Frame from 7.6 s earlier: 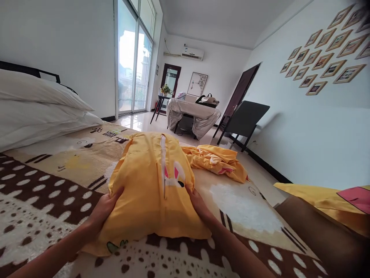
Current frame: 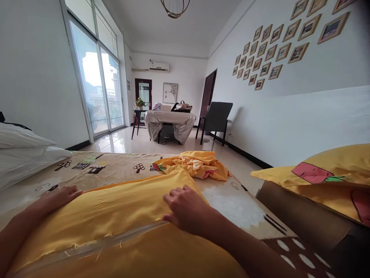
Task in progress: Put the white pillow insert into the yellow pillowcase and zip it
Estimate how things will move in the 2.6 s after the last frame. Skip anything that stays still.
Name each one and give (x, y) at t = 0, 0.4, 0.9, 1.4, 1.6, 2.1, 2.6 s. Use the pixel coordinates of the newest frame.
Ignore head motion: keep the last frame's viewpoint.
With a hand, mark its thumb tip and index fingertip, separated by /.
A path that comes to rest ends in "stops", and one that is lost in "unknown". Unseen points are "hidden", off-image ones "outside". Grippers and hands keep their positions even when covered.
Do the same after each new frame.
yellow pillowcase: (121, 228) (109, 213) (112, 210) (116, 211) (121, 208) (119, 208) (119, 212)
white pillow insert: (113, 240) (86, 231) (102, 226) (114, 224) (118, 222) (120, 224) (118, 227)
left hand: (84, 186)/(80, 195) (153, 230)/(156, 233) (175, 236)/(179, 206) (188, 231)/(183, 223) (188, 230)/(182, 222) (188, 226)/(190, 214) (187, 209)/(186, 205)
right hand: (164, 216)/(168, 204) (159, 201)/(156, 198) (183, 183)/(177, 182) (174, 187)/(169, 178) (182, 184)/(175, 183) (187, 189)/(180, 178) (191, 185)/(184, 175)

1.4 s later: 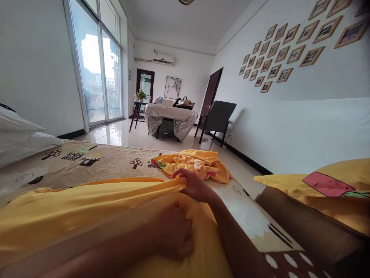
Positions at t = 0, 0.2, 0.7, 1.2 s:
yellow pillowcase: (107, 216) (114, 212) (111, 210) (111, 215)
left hand: (192, 244)/(184, 232) (191, 242)/(184, 231) (192, 237)/(194, 223) (191, 216)/(188, 210)
right hand: (177, 190)/(172, 180) (187, 188)/(178, 185) (192, 193)/(184, 180) (196, 189)/(188, 177)

